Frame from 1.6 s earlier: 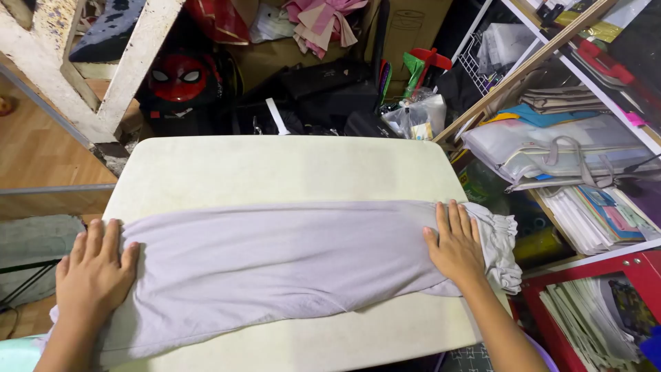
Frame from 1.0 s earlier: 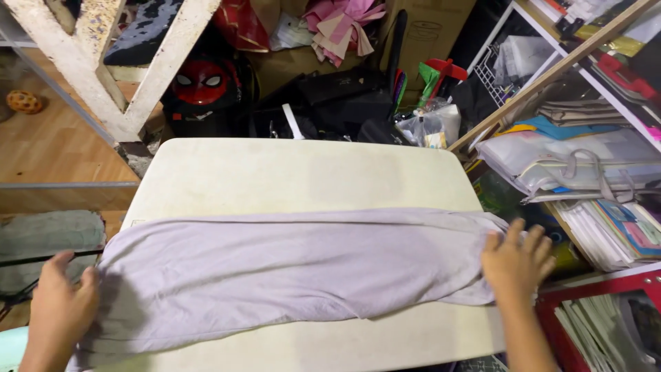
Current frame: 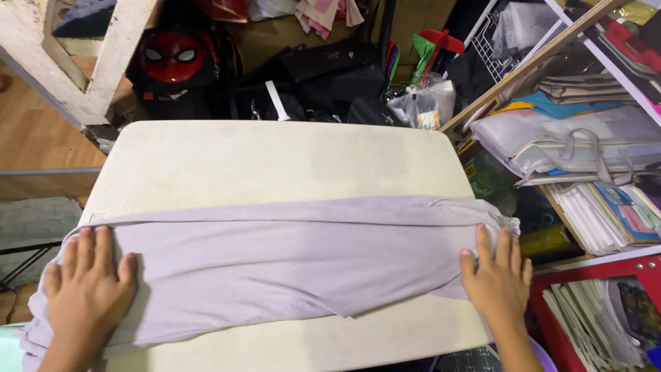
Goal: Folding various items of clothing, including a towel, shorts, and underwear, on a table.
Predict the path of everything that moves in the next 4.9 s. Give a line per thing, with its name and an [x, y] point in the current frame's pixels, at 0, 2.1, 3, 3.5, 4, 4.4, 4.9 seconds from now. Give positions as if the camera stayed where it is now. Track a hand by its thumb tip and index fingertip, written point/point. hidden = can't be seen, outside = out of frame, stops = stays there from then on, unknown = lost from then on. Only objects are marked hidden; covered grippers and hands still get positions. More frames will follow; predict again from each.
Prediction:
light lavender pants: [284, 267] [226, 300] [368, 268] [364, 268] [362, 265] [330, 270] [315, 278]
left hand: [132, 256]/[100, 226] outside [448, 250]/[472, 243] [259, 264]/[237, 228] [287, 296]/[268, 286] [227, 291]/[229, 283] [239, 316]/[225, 309]
right hand: [462, 254]/[481, 225] [455, 262]/[482, 239] [522, 282]/[518, 261] [448, 274]/[449, 253] [423, 235]/[435, 211] [328, 268]/[339, 226] [338, 292]/[323, 242]

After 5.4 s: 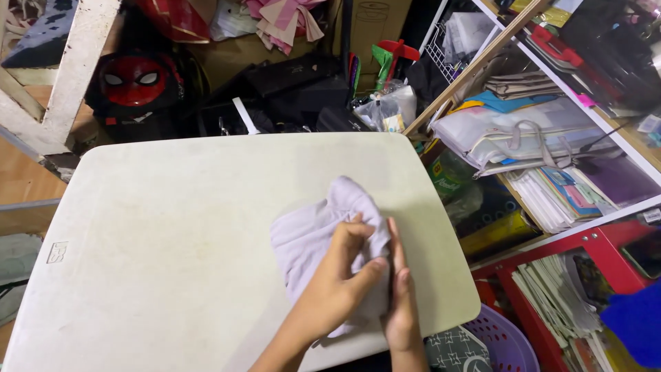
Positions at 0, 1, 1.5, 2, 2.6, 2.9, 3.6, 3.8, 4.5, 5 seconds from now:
light lavender pants: [325, 248] [345, 261] [339, 262] [329, 281] [313, 306] [333, 299] [449, 344] outside [555, 356] [465, 348]
left hand: [380, 264]/[372, 235] [323, 242]/[310, 211] [293, 274]/[263, 253] [306, 282]/[306, 272] [294, 339]/[289, 277] [299, 352]/[304, 295] [390, 295]/[394, 287] [415, 297]/[423, 291] [435, 291]/[447, 288] [437, 290]/[449, 285]
right hand: [409, 268]/[390, 223] [344, 230]/[359, 200] [379, 245]/[401, 227] [363, 269]/[377, 245] [353, 278]/[349, 253] [370, 307]/[362, 287] [499, 350]/[475, 332] outside/[537, 356] outside/[582, 344] outside/[458, 350]

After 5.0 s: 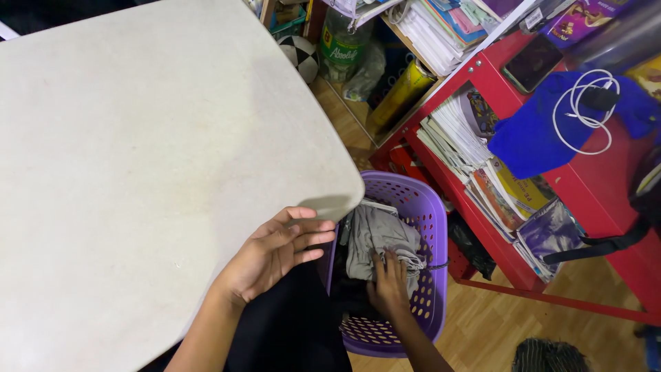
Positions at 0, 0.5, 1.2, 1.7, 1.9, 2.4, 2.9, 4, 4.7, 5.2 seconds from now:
black shorts: hidden hidden outside outside outside outside outside hidden [21, 273] [21, 273]
left hand: [298, 226]/[315, 214] [231, 249]/[244, 232] outside outside outside outside unknown
right hand: [371, 284]/[375, 251] [347, 267]/[372, 236] [63, 351]/[27, 333] [123, 296]/[100, 282] [119, 297]/[98, 280] [111, 301]/[90, 286] outside unknown

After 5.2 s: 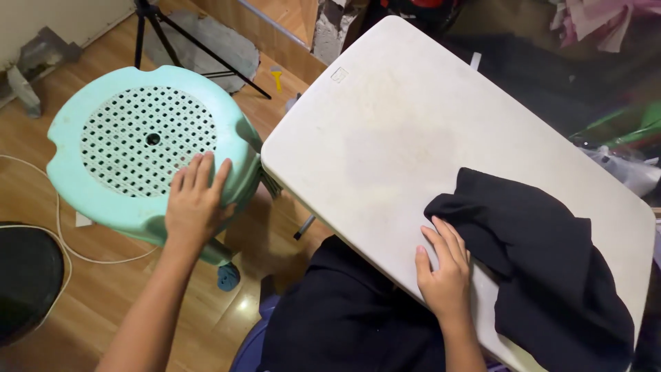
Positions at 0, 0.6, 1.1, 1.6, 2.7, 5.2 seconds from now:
black shorts: [542, 263] [555, 246] [530, 250] [509, 254] [423, 219] outside
stack of mint green plastic stools: [155, 157] [148, 154] [145, 157] [220, 149] stops
left hand: [232, 203]/[228, 160] [213, 209]/[209, 170] [230, 204]/[211, 170] [432, 292]/[423, 269] [445, 317]/[439, 296] unknown
right hand: [422, 248]/[426, 229] [531, 294]/[555, 290] unknown

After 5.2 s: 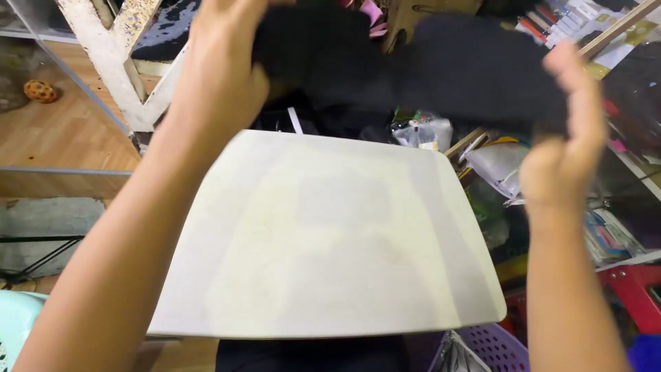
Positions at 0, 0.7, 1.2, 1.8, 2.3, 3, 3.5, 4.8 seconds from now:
black shorts: [403, 72] [323, 246] stops
right hand: [542, 120]/[541, 61] [397, 345]/[379, 296] [327, 263]/[333, 228] [387, 224]/[407, 202] [342, 191]/[347, 170] [385, 181]/[392, 169] [348, 283]/[352, 243] [383, 334]/[379, 307]

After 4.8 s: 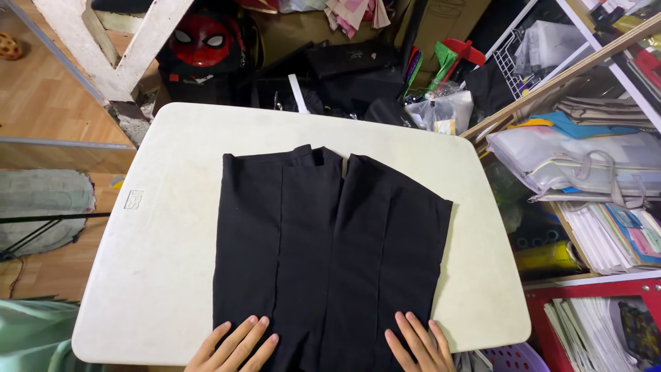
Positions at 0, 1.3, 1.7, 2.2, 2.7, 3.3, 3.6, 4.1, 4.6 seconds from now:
left hand: [261, 356]/[271, 330] [311, 312]/[301, 268] [259, 289]/[233, 244] [323, 247]/[313, 209] [265, 206]/[244, 176] [293, 189]/[279, 160] [239, 187]/[223, 161] [324, 303]/[316, 261] outside/[264, 329]
right hand: [395, 361]/[390, 329] [332, 330]/[346, 282] [396, 305]/[412, 265] [340, 259]/[349, 223] [411, 240]/[430, 216] [382, 214]/[398, 189] [430, 227]/[449, 208] [341, 309]/[361, 266] outside/[385, 324]

